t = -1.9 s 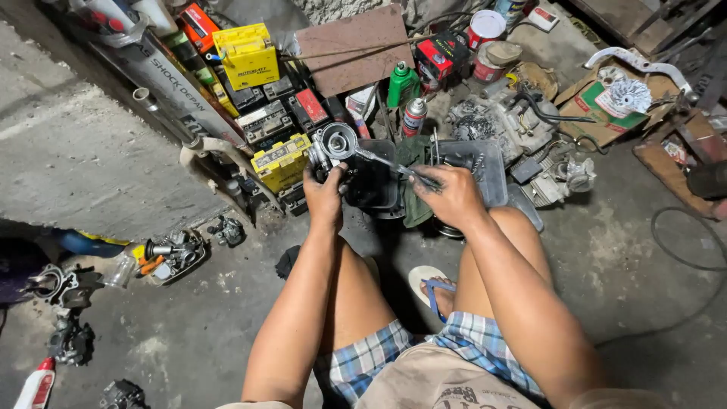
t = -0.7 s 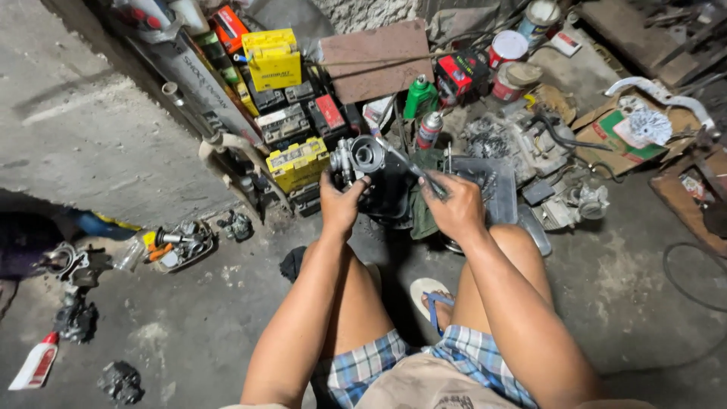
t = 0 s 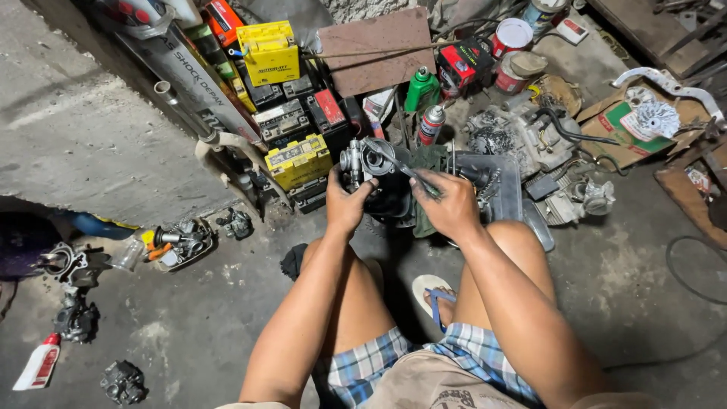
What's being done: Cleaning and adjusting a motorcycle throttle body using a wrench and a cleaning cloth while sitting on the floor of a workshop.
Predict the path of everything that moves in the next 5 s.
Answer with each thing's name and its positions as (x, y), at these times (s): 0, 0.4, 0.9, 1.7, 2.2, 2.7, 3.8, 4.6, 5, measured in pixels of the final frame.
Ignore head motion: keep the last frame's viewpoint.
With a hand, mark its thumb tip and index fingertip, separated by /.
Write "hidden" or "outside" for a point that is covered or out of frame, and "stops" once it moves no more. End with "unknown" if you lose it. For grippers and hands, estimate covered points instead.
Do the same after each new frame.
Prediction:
dirty toothbrush: (404, 169) (398, 177) (407, 167) (410, 167) (398, 183) (408, 177) (407, 169) (410, 174) (413, 171)
left hand: (377, 179)/(351, 166) (370, 178)/(348, 166) (368, 176)/(346, 166) (375, 182)/(347, 166) (368, 176)/(345, 165) (359, 175)/(336, 169) (372, 180)/(345, 167) (368, 176)/(334, 164) (369, 178)/(336, 164)
right hand: (415, 184)/(415, 176) (412, 192)/(412, 183) (422, 186)/(422, 177) (425, 185)/(424, 177) (417, 199)/(416, 188) (425, 195)/(429, 185) (420, 184)/(420, 175) (428, 193)/(430, 185) (430, 191)/(431, 182)

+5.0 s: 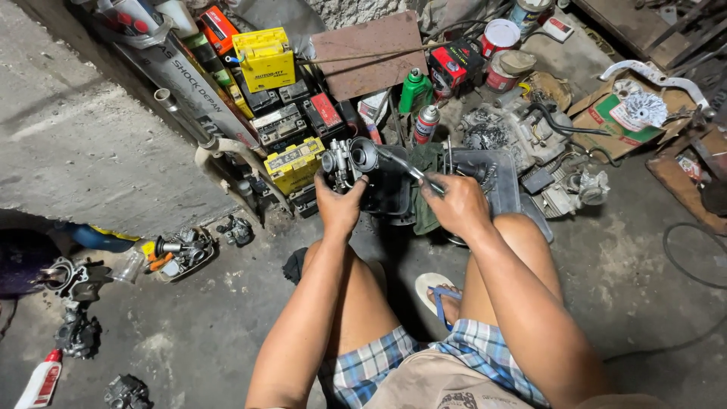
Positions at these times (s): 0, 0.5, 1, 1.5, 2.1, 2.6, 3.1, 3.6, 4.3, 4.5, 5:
dirty toothbrush: (409, 169) (406, 164) (408, 172) (401, 167) (398, 175) (396, 177) (396, 183) (419, 168) (406, 165) (398, 173) (405, 183)
left hand: (365, 179)/(331, 167) (369, 179)/(341, 170) (349, 172)/(327, 172) (363, 179)/(341, 170) (366, 179)/(342, 169) (362, 180)/(341, 171) (361, 178)/(340, 173) (355, 176)/(332, 172) (366, 182)/(345, 172) (367, 183)/(345, 173) (357, 177)/(335, 173)
right hand: (427, 188)/(427, 180) (424, 182)/(422, 171) (425, 190)/(425, 180) (416, 184)/(412, 175) (412, 189)/(411, 179) (413, 190)/(410, 180) (414, 197)/(411, 186) (437, 185)/(435, 174) (423, 184)/(421, 172) (415, 190)/(413, 179) (429, 200)/(426, 187)

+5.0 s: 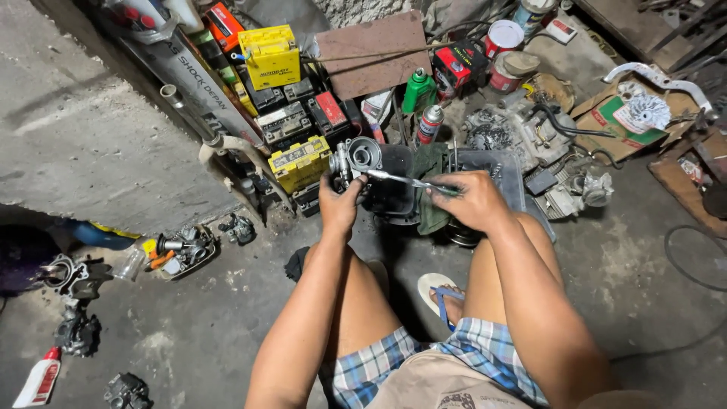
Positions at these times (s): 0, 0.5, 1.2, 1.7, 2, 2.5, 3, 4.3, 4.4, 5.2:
silver metal throttle body: (356, 160) (358, 161) (376, 160) (379, 154) (369, 151) (382, 157) (384, 160) (374, 162) stops
dirty toothbrush: (411, 182) (423, 166) (424, 162) (430, 182) (443, 178) (454, 169) (432, 182) (426, 186) (429, 187) (443, 167)
left hand: (362, 175)/(340, 171) (362, 176)/(343, 170) (383, 178)/(355, 166) (388, 174)/(357, 162) (381, 169)/(351, 160) (391, 178)/(358, 166) (393, 180)/(361, 164) (396, 187)/(351, 156) (396, 186)/(352, 153) (402, 181)/(352, 153)
right hand: (436, 199)/(433, 186) (439, 185)/(438, 172) (437, 179)/(436, 169) (449, 200)/(447, 188) (459, 194)/(457, 183) (464, 188)/(465, 178) (446, 201)/(443, 189) (443, 199)/(443, 195) (439, 202)/(445, 196) (465, 176)/(468, 169)

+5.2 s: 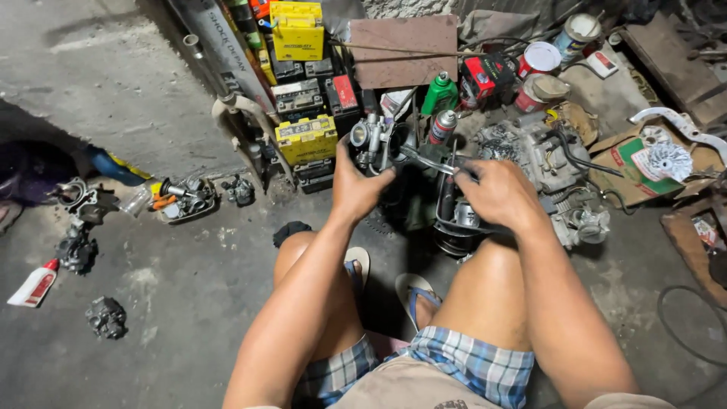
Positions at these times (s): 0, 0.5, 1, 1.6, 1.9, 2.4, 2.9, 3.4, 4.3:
silver metal throttle body: (377, 143) (397, 147) (394, 146) (398, 150) (401, 152) (406, 162) (394, 159) (377, 133) (377, 135)
dirty toothbrush: (440, 166) (446, 164) (435, 159) (458, 170) (461, 155) (441, 147) (442, 141) (465, 118) (424, 142)
left hand: (397, 171)/(354, 134) (415, 175)/(375, 137) (416, 179)/(374, 136) (413, 182)/(376, 137) (404, 187)/(378, 139) (404, 201)/(392, 143) (401, 192)/(376, 149) (352, 136)/(368, 136) (385, 153)/(349, 133)
right hand: (458, 178)/(464, 173) (457, 176)/(463, 164) (443, 173)/(452, 168) (482, 177)/(483, 170) (489, 171)/(492, 153) (456, 155)/(460, 137) (463, 144)/(464, 123) (487, 130)/(497, 116) (437, 161)/(443, 137)

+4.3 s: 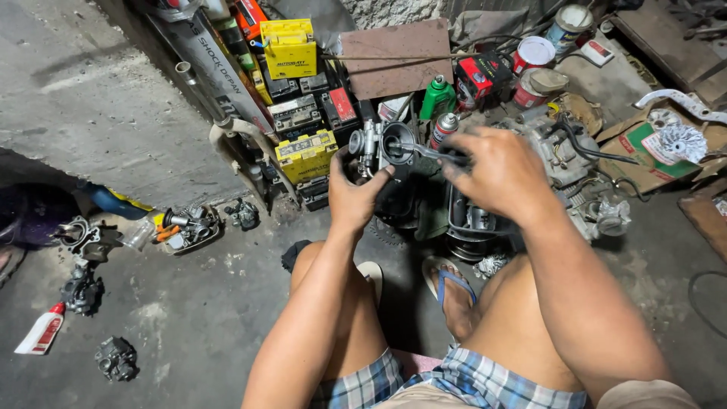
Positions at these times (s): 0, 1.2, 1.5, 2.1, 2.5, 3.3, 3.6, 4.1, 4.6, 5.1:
silver metal throttle body: (382, 149) (376, 143) (360, 145) (365, 145) (368, 142) (370, 143) (372, 139) (375, 142) stops
dirty toothbrush: (432, 153) (439, 144) (439, 133) (421, 153) (420, 151) (425, 148) (428, 144) (436, 143) (433, 148) (442, 144)
left hand: (391, 167)/(353, 149) (384, 163)/(350, 146) (336, 144)/(356, 148) (342, 152)/(360, 150) (350, 156)/(356, 143) (360, 170)/(347, 148) (363, 166)/(351, 142) (366, 171)/(348, 139) (368, 167)/(352, 141) (369, 166)/(355, 139)
right hand: (447, 172)/(450, 146) (467, 151)/(473, 156) (466, 136)/(471, 154) (432, 163)/(439, 156) (434, 163)/(438, 168) (441, 154)/(444, 155) (442, 147)/(451, 154) (442, 144)/(446, 156) (444, 144)/(450, 161) (451, 147)/(452, 150)

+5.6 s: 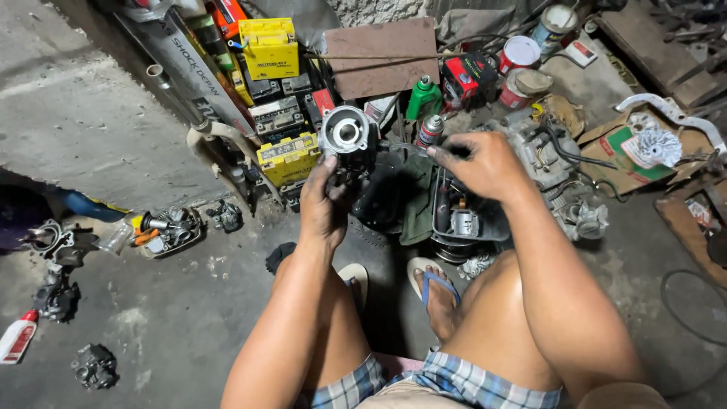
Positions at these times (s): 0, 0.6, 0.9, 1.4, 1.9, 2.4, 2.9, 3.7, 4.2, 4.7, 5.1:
silver metal throttle body: (348, 142) (353, 146) (337, 148) (333, 151) (333, 152) (334, 152) (337, 152) (346, 147) (345, 144) (322, 153) (331, 137)
dirty toothbrush: (425, 149) (414, 153) (423, 150) (399, 161) (405, 162) (398, 168) (395, 173) (408, 192) (404, 179) (411, 137) (425, 145)
left hand: (332, 157)/(332, 152) (332, 157)/(338, 154) (311, 149)/(331, 156) (294, 154)/(331, 162) (302, 158)/(331, 165) (302, 159)/(330, 166) (301, 157)/(332, 164) (314, 158)/(334, 152) (310, 133)/(339, 132) (275, 145)/(314, 140) (287, 124)/(324, 122)
right hand: (440, 155)/(447, 158) (431, 158)/(435, 156) (446, 158)/(456, 153) (425, 168)/(433, 161) (426, 171)/(437, 166) (420, 173)/(432, 172) (417, 179)/(428, 175) (417, 197)/(426, 194) (421, 183)/(428, 180) (447, 149)/(445, 135) (453, 153)/(464, 139)

